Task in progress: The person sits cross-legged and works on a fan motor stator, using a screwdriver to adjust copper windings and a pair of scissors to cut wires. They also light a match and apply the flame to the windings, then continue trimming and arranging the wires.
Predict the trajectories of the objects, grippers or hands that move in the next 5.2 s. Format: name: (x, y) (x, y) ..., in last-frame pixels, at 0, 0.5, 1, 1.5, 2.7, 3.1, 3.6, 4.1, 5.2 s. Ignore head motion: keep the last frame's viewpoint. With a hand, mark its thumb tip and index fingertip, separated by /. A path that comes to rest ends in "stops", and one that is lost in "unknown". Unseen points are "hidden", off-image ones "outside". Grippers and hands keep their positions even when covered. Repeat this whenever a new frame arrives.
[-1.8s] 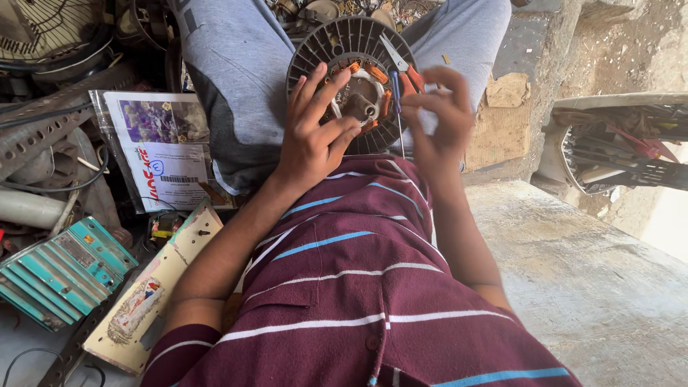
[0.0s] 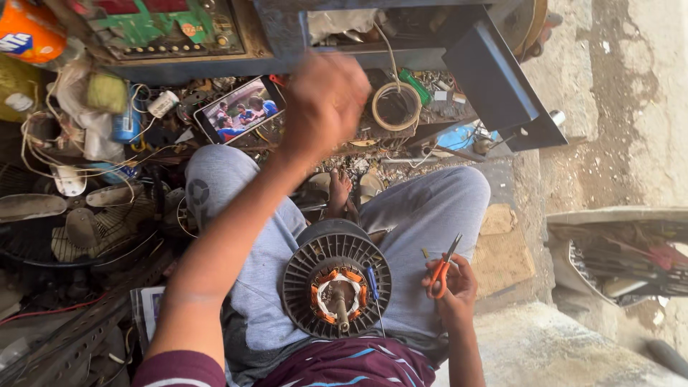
orange-handled scissors: (443, 267) (448, 269) (463, 322) outside outside outside outside outside outside
thin white wire sleeving: hidden hidden outside outside (336, 361) (335, 361) (336, 351) (336, 343) (328, 363)
left hand: (351, 88)/(355, 88) (290, 12)/(283, 0) outside outside outside outside (298, 359)/(296, 354) (293, 354)/(288, 352) outside
right hand: (435, 279)/(444, 252) (436, 278)/(449, 249) (453, 325)/(469, 284) outside outside outside outside outside outside

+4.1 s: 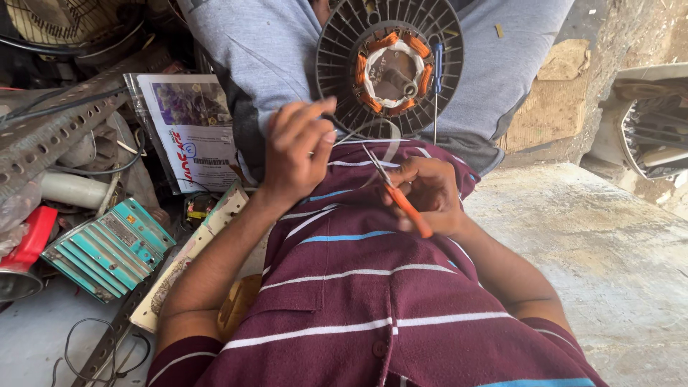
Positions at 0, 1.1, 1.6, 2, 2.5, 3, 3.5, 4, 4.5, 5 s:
orange-handled scissors: (394, 192) (370, 190) (382, 190) (396, 182) (413, 183) (372, 187) (378, 173) (371, 185) (384, 188) (411, 173)
thin white wire sleeving: (385, 123) (377, 137) (386, 139) (388, 138) (382, 123) (383, 132) (380, 130) (383, 130) (390, 133) (388, 121)
left hand: (334, 133)/(328, 133) (345, 162)/(339, 163) (345, 162)/(341, 171) (347, 158)/(343, 161) (336, 124)/(335, 118) (349, 151)/(345, 152) (344, 150)/(342, 155) (350, 154)/(343, 156) (345, 160)/(340, 167) (340, 119)/(338, 112)
right hand: (400, 224)/(387, 182) (376, 214)/(366, 179) (390, 219)/(377, 188) (417, 209)/(394, 177) (439, 208)/(409, 175) (380, 218)/(370, 175) (381, 198)/(374, 159) (375, 207)/(366, 170) (391, 215)/(376, 184) (422, 204)/(409, 161)

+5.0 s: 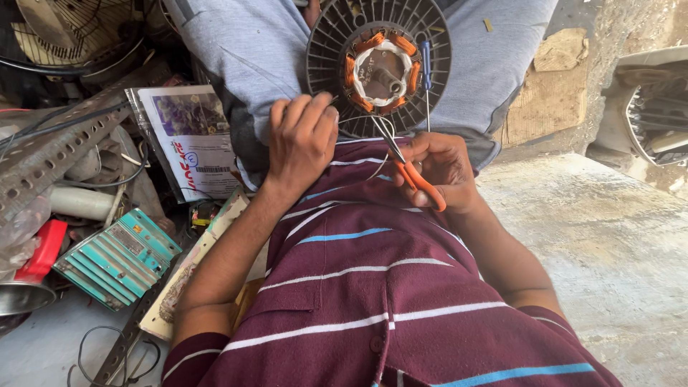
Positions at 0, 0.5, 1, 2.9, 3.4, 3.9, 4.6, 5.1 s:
orange-handled scissors: (406, 169) (369, 175) (373, 175) (498, 104) (495, 99) (490, 97) (398, 74) (398, 74)
thin white wire sleeving: (382, 118) (379, 126) (374, 132) hidden hidden hidden hidden hidden
left hand: (336, 118)/(333, 111) (342, 146)/(342, 145) (337, 147)/(337, 152) unknown
right hand: (418, 199)/(404, 157) (381, 200)/(372, 162) (381, 196)/(374, 160) (489, 127)/(485, 119) (481, 138)/(483, 114) (478, 117)/(482, 106) (429, 126)/(433, 123) (413, 88)/(419, 83)

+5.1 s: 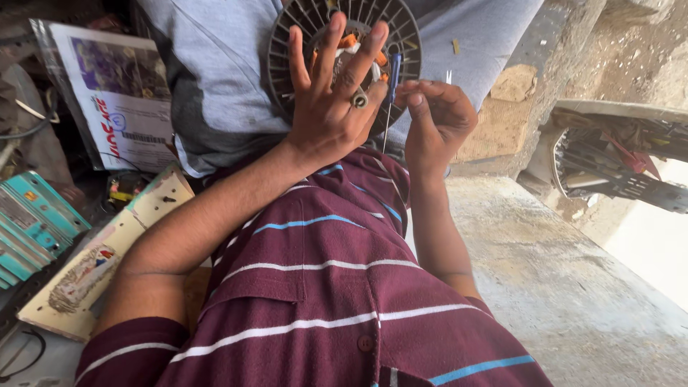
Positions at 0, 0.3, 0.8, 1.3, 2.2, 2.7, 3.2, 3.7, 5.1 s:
left hand: (370, 90)/(369, 88) (370, 89)/(366, 90) (374, 89)/(366, 90) (374, 88)/(365, 92) (362, 95)/(370, 84) (290, 93)/(287, 84) (296, 89)/(285, 105) (296, 92)/(290, 82) (354, 181)/(344, 172)
right hand: (414, 92)/(421, 87) (408, 89)/(415, 84) (406, 90)/(415, 87) (408, 90)/(415, 87) (392, 90)/(409, 81) (394, 95)/(394, 88) (437, 101)/(441, 96) (463, 103)/(467, 99) (375, 156)/(371, 156)

